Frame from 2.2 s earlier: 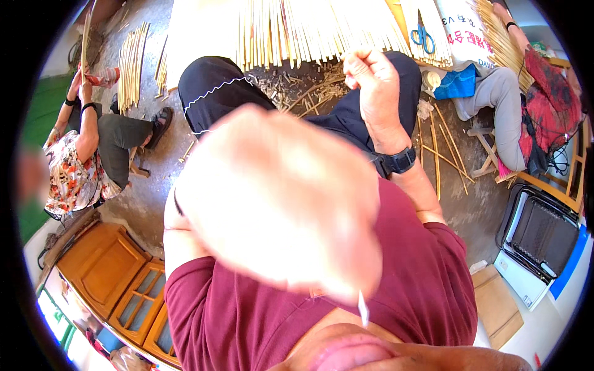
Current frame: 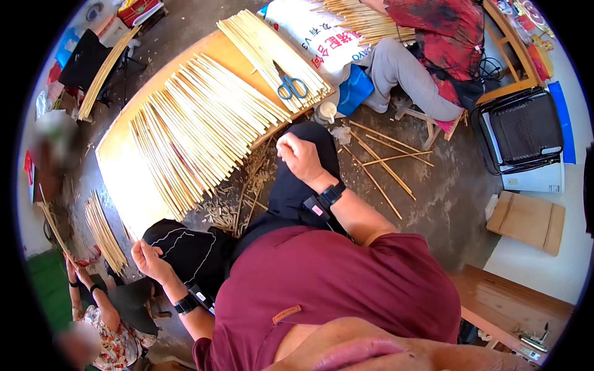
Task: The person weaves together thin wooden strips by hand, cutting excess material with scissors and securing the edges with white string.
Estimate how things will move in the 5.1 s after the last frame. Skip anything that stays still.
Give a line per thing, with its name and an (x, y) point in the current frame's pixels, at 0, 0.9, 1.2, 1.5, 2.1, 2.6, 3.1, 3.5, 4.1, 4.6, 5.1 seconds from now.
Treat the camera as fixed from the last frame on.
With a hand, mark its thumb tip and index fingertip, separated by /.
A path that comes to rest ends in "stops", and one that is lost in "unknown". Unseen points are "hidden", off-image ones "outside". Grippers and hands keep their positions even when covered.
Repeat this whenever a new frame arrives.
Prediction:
white string: (206, 255) (185, 239) (180, 243) (173, 246) (156, 296) (150, 306) (157, 285) stops
thin metal needle: hidden hidden hidden hidden (228, 181) (220, 194) (212, 207) (206, 209) (210, 210) (212, 211) hidden
left hand: (142, 242)/(142, 241) (137, 246)/(139, 247) (101, 270)/(105, 274) (108, 217)/(109, 224) (261, 365)/(266, 361) (213, 299)/(216, 294) (186, 207)/(191, 206) (191, 211)/(191, 212) (197, 210)/(198, 213) (198, 210)/(200, 213) (199, 209)/(202, 210)
right hand: (280, 147)/(282, 148) (259, 127)/(257, 127) (252, 122)/(256, 121) (251, 133)/(250, 132) (231, 181)/(228, 174) (242, 159)/(240, 128) (218, 204)/(216, 201) (214, 208)/(210, 205) (218, 210)/(214, 208) (220, 211)/(216, 210) (220, 207)/(218, 203)

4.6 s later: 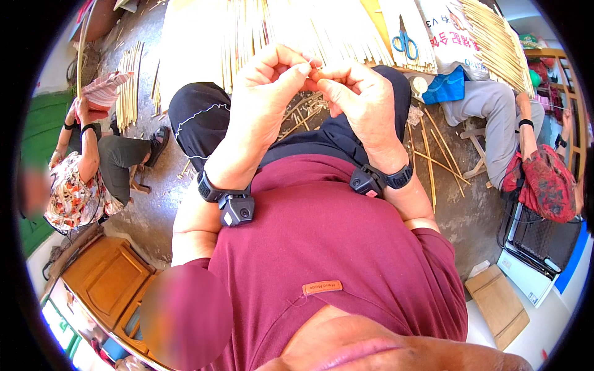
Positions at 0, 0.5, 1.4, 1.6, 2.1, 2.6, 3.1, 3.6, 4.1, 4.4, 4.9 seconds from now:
white string: (186, 121) (186, 120) (191, 120) (188, 122) (185, 123) (194, 113) (196, 109) (192, 115) stops
left hand: (305, 64)/(307, 67) (307, 64)/(310, 67) (318, 84)/(315, 85) (304, 70)/(307, 73) (293, 66)/(299, 70) (305, 63)/(308, 67) (307, 63)/(311, 67) (302, 67)/(306, 71) (300, 68)/(304, 72) stops
right hand: (322, 83)/(318, 79) (325, 79)/(324, 75) (349, 65)/(349, 67) (345, 65)/(341, 62) (316, 84)/(313, 76) (322, 83)/(319, 75) (324, 82)/(322, 74) (321, 87)/(317, 82) (317, 89)/(314, 83) stops

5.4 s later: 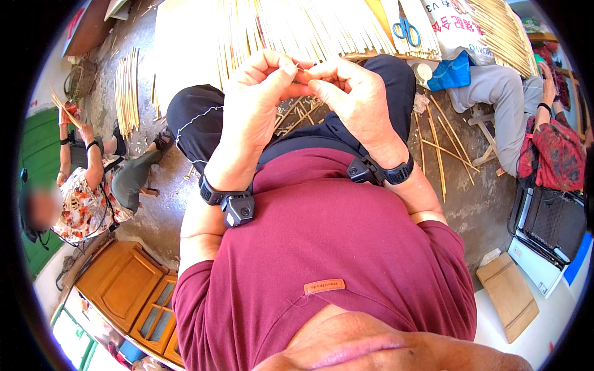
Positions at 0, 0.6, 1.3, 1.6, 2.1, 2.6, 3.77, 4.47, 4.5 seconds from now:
white string: (184, 124) (184, 125) (181, 133) (178, 137) (174, 144) (177, 138) (179, 130) (180, 143) (177, 146)
thin metal needle: (303, 72) (304, 74) (306, 73) (306, 73) (305, 75) (304, 77) (320, 75) hidden hidden
left hand: (290, 62)/(295, 67) (290, 63)/(294, 67) (293, 71)/(295, 68) (296, 76)/(302, 81) (297, 89)/(298, 100) (304, 86)/(307, 93) (306, 77)/(314, 81) (263, 66)/(267, 72) (255, 69)/(259, 74)
right hand: (312, 83)/(307, 77) (310, 85)/(305, 79) (306, 89)/(304, 83) (308, 80)/(309, 73) (305, 87)/(305, 83) (312, 82)/(313, 82) (327, 65)/(326, 70) (398, 67)/(394, 67) (411, 65)/(406, 66)

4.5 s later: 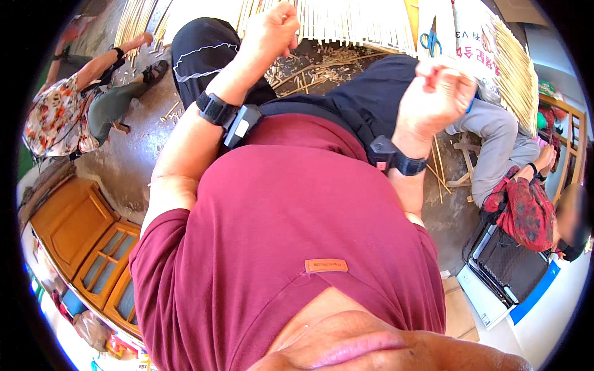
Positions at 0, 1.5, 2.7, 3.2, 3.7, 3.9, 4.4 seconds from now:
white string: (190, 58) (334, 45) outside hidden hidden hidden outside
left hand: (296, 18)/(297, 25) (214, 27)/(216, 29) outside outside outside outside outside
right hand: (454, 68)/(449, 66) (492, 70)/(490, 67) outside (292, 11)/(294, 17) outside outside outside

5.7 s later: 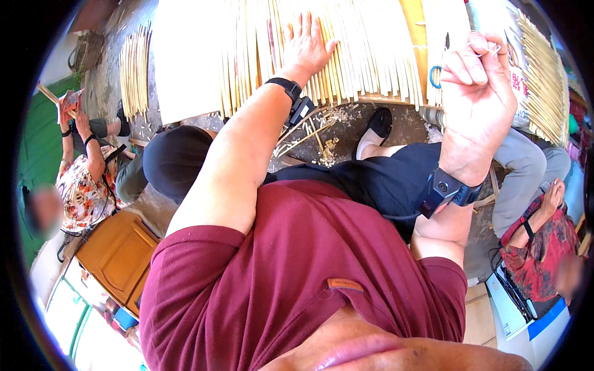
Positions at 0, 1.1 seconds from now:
white string: (487, 50) (334, 16)
left hand: (336, 39)/(314, 14) (310, 10)/(334, 7)
right hand: (494, 53)/(494, 38) (360, 1)/outside

